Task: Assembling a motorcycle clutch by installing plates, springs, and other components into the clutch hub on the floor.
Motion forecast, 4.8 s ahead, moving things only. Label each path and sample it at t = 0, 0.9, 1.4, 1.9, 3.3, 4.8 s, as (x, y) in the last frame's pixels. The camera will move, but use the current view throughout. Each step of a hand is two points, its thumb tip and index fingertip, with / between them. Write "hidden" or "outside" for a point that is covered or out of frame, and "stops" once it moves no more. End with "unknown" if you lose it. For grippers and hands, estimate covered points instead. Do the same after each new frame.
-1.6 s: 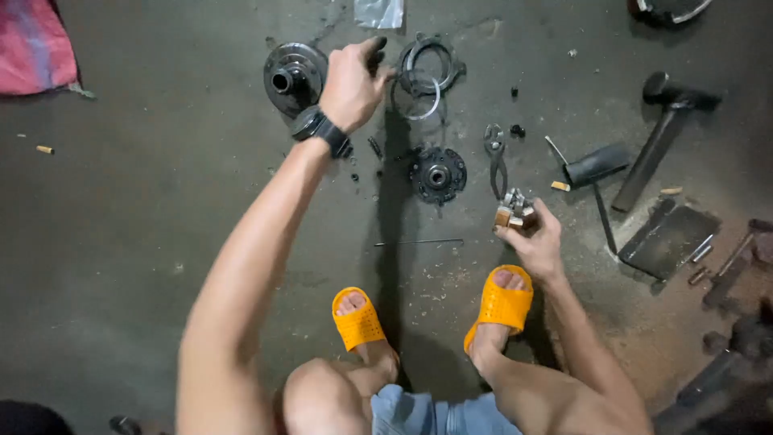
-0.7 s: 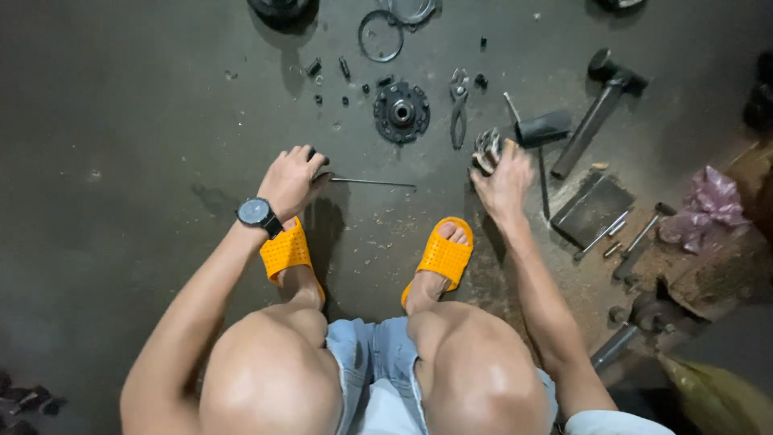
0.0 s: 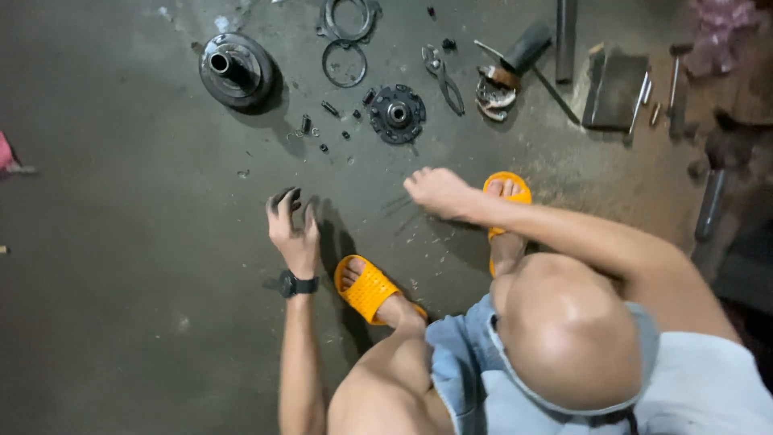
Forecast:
black round clutch hub plate: (397, 114) (397, 114) (396, 117) (380, 136) (388, 119) (388, 129)
curved silver clutch shoe: (496, 87) (494, 78) (504, 95) (425, 143) (380, 150) hidden
curved silver clutch shoe: (493, 101) (493, 101) (493, 101) (493, 101) (439, 129) (400, 169)
curved silver clutch shoe: (490, 112) (490, 112) (490, 112) (490, 112) (490, 112) (428, 132)
left hand: (312, 203)/(304, 196) (378, 148)/(367, 141) (408, 146)/(402, 141) (373, 166)/(366, 156) (395, 150)/(373, 145) (361, 127)/(358, 107)
right hand: (431, 197)/(424, 189) (495, 79)/(503, 68) (513, 80)/(506, 72) (414, 152)/(421, 137) (431, 136)/(432, 110) (434, 145)/(421, 113)

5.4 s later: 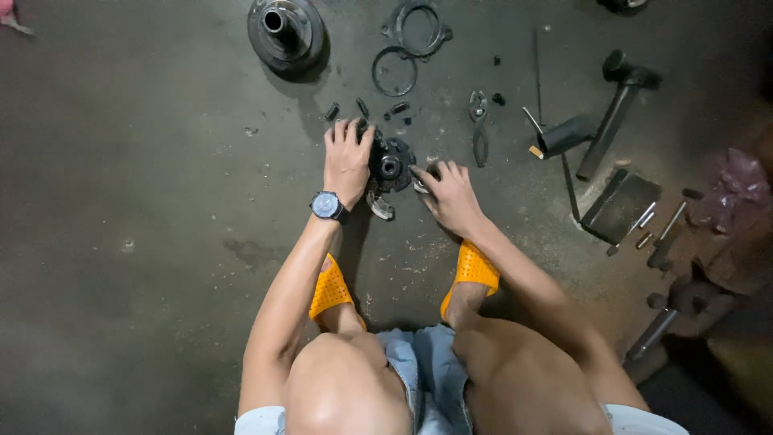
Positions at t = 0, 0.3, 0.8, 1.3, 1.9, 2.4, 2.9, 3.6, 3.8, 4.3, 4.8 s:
curved silver clutch shoe: hidden (357, 139) (357, 139) (357, 139) (357, 139) (357, 139) (357, 139) (348, 148) (339, 187) hidden hidden
curved silver clutch shoe: (380, 207) (380, 213) (380, 213) (380, 213) (380, 213) (380, 213) (380, 213) (382, 215) (404, 215) (421, 175) (417, 173)
curved silver clutch shoe: (422, 182) (425, 188) (425, 188) (425, 188) (425, 188) (425, 188) (415, 178) (400, 163) (396, 159) (392, 137) (393, 135)
small black rubber damper: (386, 116) (386, 116) (386, 116) (386, 116) (386, 116) (386, 116) (386, 116) (386, 116) (375, 120) (417, 139) hidden
left hand: (359, 145)/(370, 128) (362, 167)/(366, 149) (383, 180)/(382, 159) (386, 175)/(382, 160) (380, 182)/(382, 160) (379, 181)/(383, 163) (379, 173)/(388, 162) (401, 174)/(412, 154) (384, 179)/(390, 156) (381, 166)/(376, 140) (389, 174)/(377, 137)
right hand: (428, 199)/(416, 169) (417, 135)/(420, 124) (407, 157)/(415, 151) (396, 150)/(405, 148) (401, 154)/(411, 156) (401, 151)/(403, 145) (400, 175)/(410, 139) (425, 121)/(425, 108) (396, 117)/(379, 105) (418, 144)/(431, 134) (419, 161)/(423, 152)

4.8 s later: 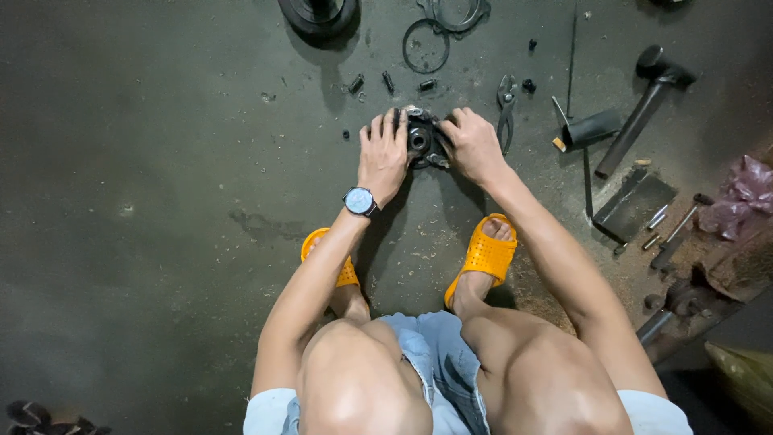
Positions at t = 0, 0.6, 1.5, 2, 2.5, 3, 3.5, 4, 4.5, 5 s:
black round clutch hub plate: (418, 140) (420, 140) (420, 140) (410, 151) (410, 149) (421, 145) (416, 143) (413, 145) (412, 143) (408, 156)
curved silver clutch shoe: hidden hidden hidden (425, 190) (439, 178) (454, 165) (436, 146) (439, 142) (431, 131) (412, 134)
curved silver clutch shoe: (441, 155) (446, 138) (449, 142) (406, 123) hidden hidden hidden hidden hidden hidden
curved silver clutch shoe: (414, 114) hidden hidden (388, 164) (402, 170) (417, 177) (417, 170) (415, 172) (414, 171) (425, 177)
small black rubber damper: (345, 134) (345, 134) (345, 134) (345, 134) (337, 130) (480, 114) hidden hidden hidden hidden
left hand: (411, 154)/(403, 113) (407, 152)/(414, 106) (412, 152)/(413, 105) (405, 174)/(377, 152) (381, 208)/(375, 184) (403, 192)/(423, 126) (407, 182)/(414, 116) (416, 186)/(403, 116) (413, 186)/(401, 117) (408, 192)/(381, 135)
right hand: (443, 142)/(448, 133) (481, 137)/(487, 108) (472, 132)/(482, 117) (430, 132)/(426, 99) (352, 141)/(351, 130) (470, 126)/(480, 120) (431, 133)/(435, 128) (438, 135)/(438, 125) (466, 118)/(474, 113) (477, 138)/(474, 119)

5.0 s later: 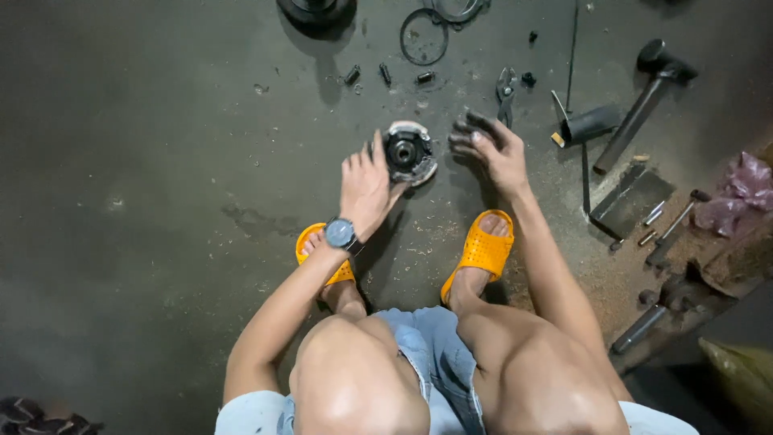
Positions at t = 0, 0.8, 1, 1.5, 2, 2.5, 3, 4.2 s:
black round clutch hub plate: (405, 152) (441, 183) (445, 170) (445, 164) (426, 168) (441, 161) (440, 150) (396, 133)
curved silver clutch shoe: (408, 129) (473, 176) hidden hidden hidden hidden hidden hidden
curved silver clutch shoe: (422, 174) (431, 210) hidden hidden hidden hidden hidden hidden
left hand: (404, 189)/(376, 130) (441, 227)/(436, 146) (448, 225)/(431, 132) (461, 219)/(440, 128) (448, 204)/(423, 134) (411, 142)/(438, 161) (445, 200)/(432, 105) (394, 174)/(415, 110)
right hand: (474, 135)/(471, 115) (483, 146)/(458, 163) (465, 195)/(452, 164) (435, 198)/(453, 131) (451, 191)/(461, 139) (431, 216)/(445, 114) (426, 195)/(438, 115) (432, 92)/(437, 77)

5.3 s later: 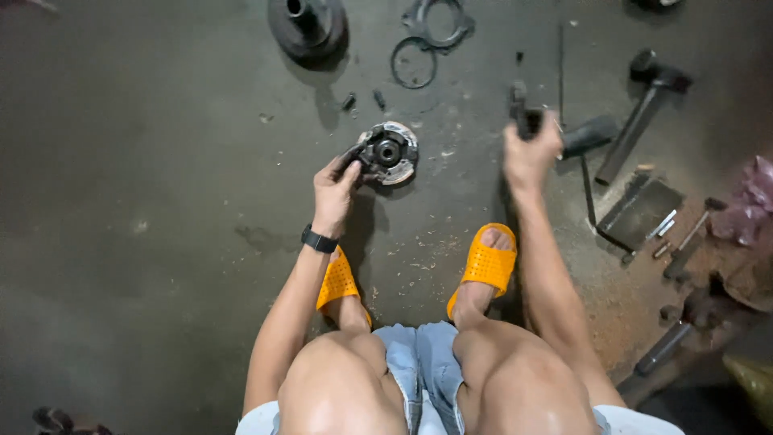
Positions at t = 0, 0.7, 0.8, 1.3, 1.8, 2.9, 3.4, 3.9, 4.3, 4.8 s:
black round clutch hub plate: (388, 152) (388, 152) (388, 152) (388, 152) (388, 152) (406, 135) (406, 132) (406, 142) (417, 140) (417, 140)
metal pliers: (522, 114) (412, 188) (417, 186) (416, 175) (416, 164) (473, 145) (438, 129) (446, 147) (446, 197) (459, 194)
small black coil spring: (360, 150) (357, 165) (355, 166) (377, 181) (381, 186) (419, 144) hidden hidden hidden hidden
small black coil spring: (349, 101) (349, 101) (349, 101) (349, 101) (349, 101) (349, 101) (349, 101) (349, 101) (348, 102) (399, 172)
left hand: (356, 160)/(354, 151) (368, 168)/(365, 161) (367, 170)/(362, 161) (381, 176)/(380, 177) (381, 187)/(385, 181) (410, 151)/(410, 148) (416, 158)/(413, 147) (396, 176)/(367, 148) (355, 105)/(339, 83) (413, 174)/(406, 176)
right hand: (508, 131)/(522, 118) (412, 198)/(414, 209) (414, 196)/(412, 207) (397, 191)/(402, 188) (408, 179)/(412, 188) (466, 136)/(468, 141) (423, 126)/(430, 135) (440, 146)/(439, 154) (440, 194)/(440, 205) (454, 187)/(453, 196)

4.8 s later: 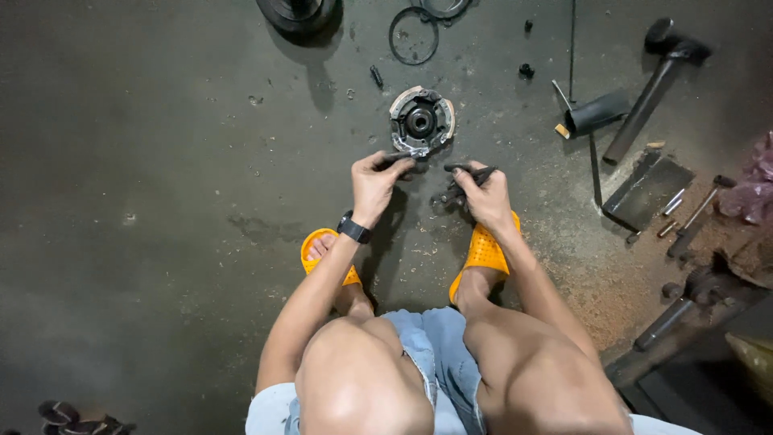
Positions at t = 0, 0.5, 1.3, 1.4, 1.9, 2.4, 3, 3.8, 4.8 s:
black round clutch hub plate: (420, 121) (422, 120) (419, 119) (420, 118) (421, 120) (428, 117) (428, 117) (428, 112) (445, 112)
metal pliers: (465, 180) (487, 161) (483, 146) (457, 137) (468, 129) (465, 181) (497, 167) (471, 146) (534, 140)
small black coil spring: (376, 76) (376, 76) (376, 76) (376, 76) (376, 76) (378, 80) (423, 133) hidden hidden
short black tube: (595, 114) (595, 114) (595, 114) (595, 114) (595, 114) (595, 114) (595, 114) (595, 114) (578, 62)
left hand: (416, 159)/(409, 161) (427, 141)/(425, 137) (413, 136)/(423, 131) (418, 136)/(424, 131) (418, 167)/(394, 140) (374, 94)/(369, 79) (424, 135)/(423, 130) (436, 138)/(435, 131) (441, 154)/(452, 79)
right hand: (459, 171)/(457, 181) (482, 150)/(480, 165) (461, 123)/(465, 128) (450, 122)/(451, 126) (457, 125)/(447, 126) (459, 170)/(457, 180) (491, 151)/(487, 167) (463, 128)/(463, 125) (586, 51)/(603, 44)

